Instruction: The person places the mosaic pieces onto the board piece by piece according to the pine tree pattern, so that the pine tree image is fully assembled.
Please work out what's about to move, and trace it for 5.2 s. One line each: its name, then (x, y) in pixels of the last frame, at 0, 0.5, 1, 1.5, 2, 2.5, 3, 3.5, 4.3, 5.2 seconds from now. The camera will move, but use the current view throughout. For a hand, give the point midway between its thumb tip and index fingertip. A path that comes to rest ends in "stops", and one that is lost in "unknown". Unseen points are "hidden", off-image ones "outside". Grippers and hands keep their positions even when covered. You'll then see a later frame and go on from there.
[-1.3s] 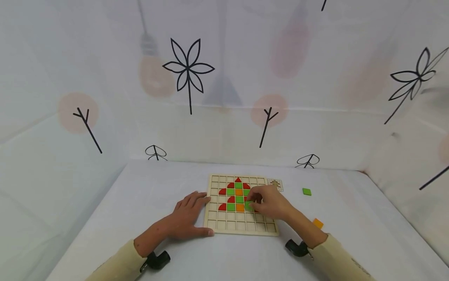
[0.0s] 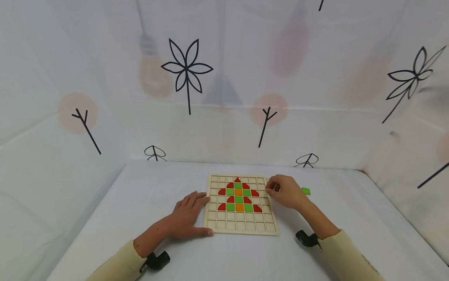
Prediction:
green square mosaic tile: (306, 191) (305, 192) (305, 192) (304, 191) (303, 190) (293, 185) (268, 189) (248, 203) (240, 214) (240, 216)
right hand: (273, 192) (301, 183) (312, 188) (313, 192) (312, 193) (299, 187) (274, 190) (255, 203) (246, 213) (253, 213)

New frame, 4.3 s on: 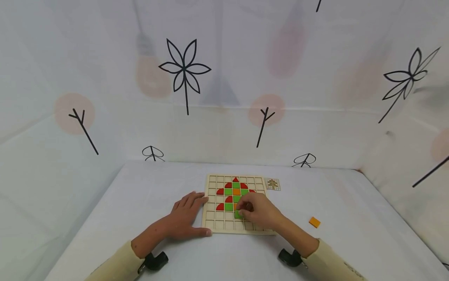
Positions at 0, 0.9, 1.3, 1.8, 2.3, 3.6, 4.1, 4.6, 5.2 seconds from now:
orange square mosaic tile: (315, 222) (315, 222) (315, 222) (315, 222) (315, 221) (264, 218) (242, 220) (239, 224) hidden
right hand: (244, 213) (252, 213) (279, 213) (312, 214) (323, 224) (272, 218) (249, 220) (245, 223) unknown

